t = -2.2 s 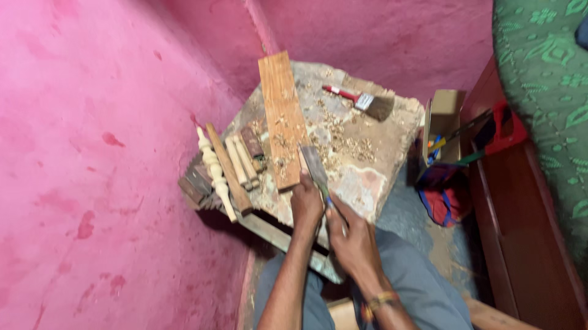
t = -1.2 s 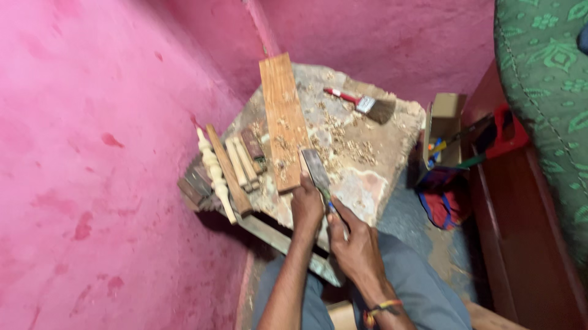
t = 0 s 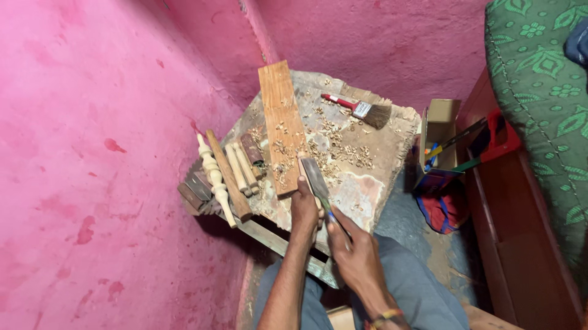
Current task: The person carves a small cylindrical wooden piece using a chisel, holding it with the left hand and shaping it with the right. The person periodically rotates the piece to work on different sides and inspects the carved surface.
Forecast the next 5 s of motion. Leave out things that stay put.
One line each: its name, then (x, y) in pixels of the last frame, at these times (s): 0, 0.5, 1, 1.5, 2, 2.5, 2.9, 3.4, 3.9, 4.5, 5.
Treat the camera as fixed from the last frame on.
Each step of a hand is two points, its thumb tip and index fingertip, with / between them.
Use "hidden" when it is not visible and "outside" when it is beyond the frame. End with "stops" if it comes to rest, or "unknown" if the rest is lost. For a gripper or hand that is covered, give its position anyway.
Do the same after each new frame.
chisel with wooden handle: (329, 213) (328, 205) (326, 209) (334, 222) (329, 222) (330, 227) (331, 223) (332, 221) (328, 211) (325, 202) (330, 215)

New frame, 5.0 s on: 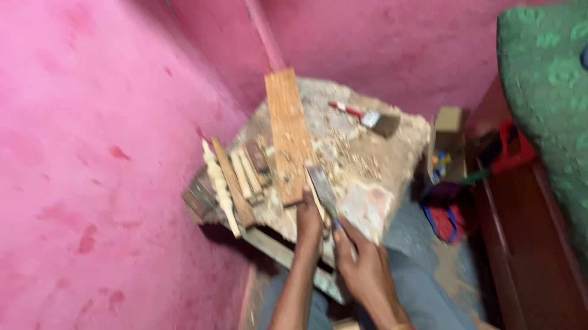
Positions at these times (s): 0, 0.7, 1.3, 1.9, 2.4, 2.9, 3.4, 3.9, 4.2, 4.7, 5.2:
chisel with wooden handle: (335, 220) (346, 218) (367, 206) (348, 214) (347, 212) (340, 215) (345, 216) (356, 205) (358, 203) (363, 203) (360, 195)
small cylindrical wooden piece: (314, 193) (318, 192) (344, 218) (330, 229) (328, 227) (321, 230) (322, 237) (325, 225) (330, 218) (320, 208) (328, 203)
left hand: (304, 187)/(323, 200) (308, 186)/(326, 209) (313, 261)/(310, 255) (265, 308)/(258, 300) (259, 319)/(251, 309) (270, 299)/(258, 288) (311, 230)/(297, 219) (333, 226)/(330, 206) (326, 218)/(324, 201) (305, 195)/(310, 185) (323, 203)/(314, 188)
right hand: (338, 230)/(340, 213) (343, 228)/(347, 211) (345, 235)/(351, 226) (329, 246)/(334, 236) (328, 243)/(334, 234) (321, 248)/(320, 236) (321, 254)/(331, 236) (330, 240)/(336, 217) (328, 241)/(342, 222) (337, 232)/(350, 220) (334, 226)/(349, 212)

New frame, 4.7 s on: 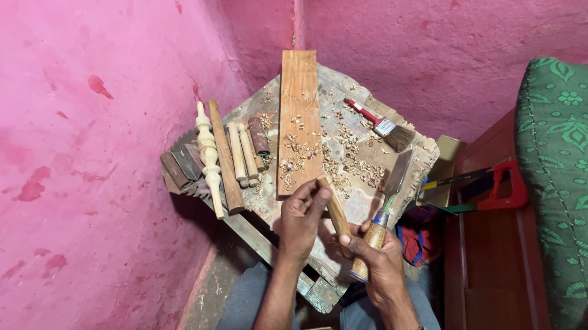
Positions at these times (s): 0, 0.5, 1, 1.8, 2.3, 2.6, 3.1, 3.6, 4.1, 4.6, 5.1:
chisel with wooden handle: (382, 214) (378, 204) (377, 206) (358, 218) (356, 223) (339, 241) (345, 253) (353, 252) (349, 245) (350, 242) (346, 223)
small cylindrical wooden piece: (335, 208) (345, 205) (342, 200) (311, 187) (311, 187) (314, 184) (316, 181) stops
left hand: (327, 191)/(329, 181) (345, 205)/(336, 185) (345, 223)/(345, 220) (306, 191)/(322, 204) (305, 188)/(323, 208) (304, 185)/(320, 200) (308, 180)/(322, 197) (316, 182)/(325, 204) (315, 179)/(333, 196) stops
right hand: (347, 238)/(361, 228) (342, 230)/(360, 219) (342, 229)/(357, 223) (344, 245)/(345, 224) (349, 254)/(359, 222) (342, 265)/(345, 236) (347, 273)/(348, 251) (357, 276)/(359, 254) (354, 257)/(354, 239) (354, 245)/(353, 226) (352, 242)/(353, 225)

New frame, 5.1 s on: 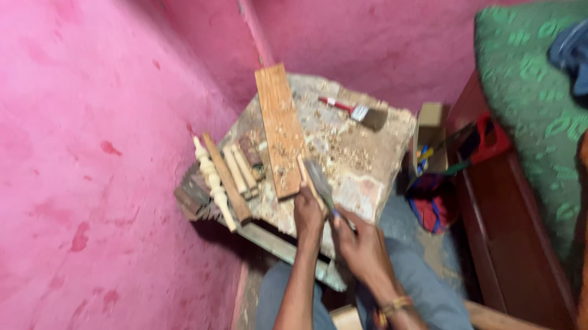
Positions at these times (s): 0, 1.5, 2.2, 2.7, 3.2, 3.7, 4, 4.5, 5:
chisel with wooden handle: (334, 213) (335, 214) (340, 224) (342, 233) (337, 211) (338, 218) (339, 221) (338, 221) (342, 230)
left hand: (303, 185)/(325, 195) (303, 183)/(325, 200) (305, 186)/(321, 197) (304, 183)/(324, 196) (304, 192)/(323, 207) (304, 183)/(325, 192) (302, 188)/(323, 199) (302, 183)/(313, 187) (303, 184)/(322, 190)

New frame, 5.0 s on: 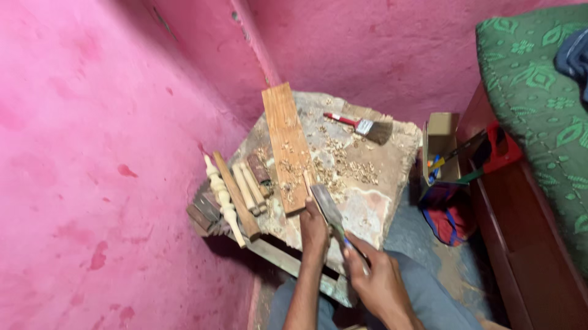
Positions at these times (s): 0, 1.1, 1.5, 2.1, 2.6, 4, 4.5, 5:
chisel with wooden handle: (345, 241) (343, 243) (337, 232) (336, 226) (334, 221) (339, 243) (337, 245) (337, 239)
left hand: (307, 194)/(327, 200) (304, 192)/(321, 197) (307, 200)/(327, 212) (308, 202)/(324, 216) (307, 197)/(324, 209) (304, 188)/(318, 188) (303, 191)/(324, 203) (303, 196)/(324, 206)
right hand: (344, 239)/(345, 221) (342, 244)/(343, 226) (343, 241)/(344, 225) (341, 242)/(342, 224) (338, 233)/(340, 221) (342, 249)/(340, 233) stops

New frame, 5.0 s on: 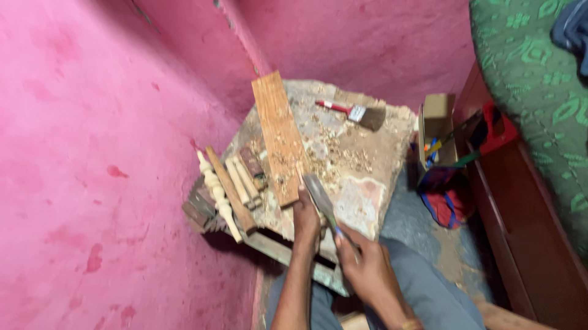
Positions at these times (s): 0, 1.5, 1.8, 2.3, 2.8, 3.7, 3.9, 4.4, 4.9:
chisel with wooden handle: (335, 229) (326, 210) (329, 214) (334, 227) (337, 231) (328, 214) (335, 217) (336, 221) (336, 224)
left hand: (301, 186)/(323, 196) (302, 194)/(315, 200) (301, 195)/(322, 210) (299, 188)/(323, 201) (297, 185)/(322, 197) (299, 190)/(324, 202) (299, 186)/(317, 197) (299, 187)/(320, 204) (296, 188)/(317, 208)

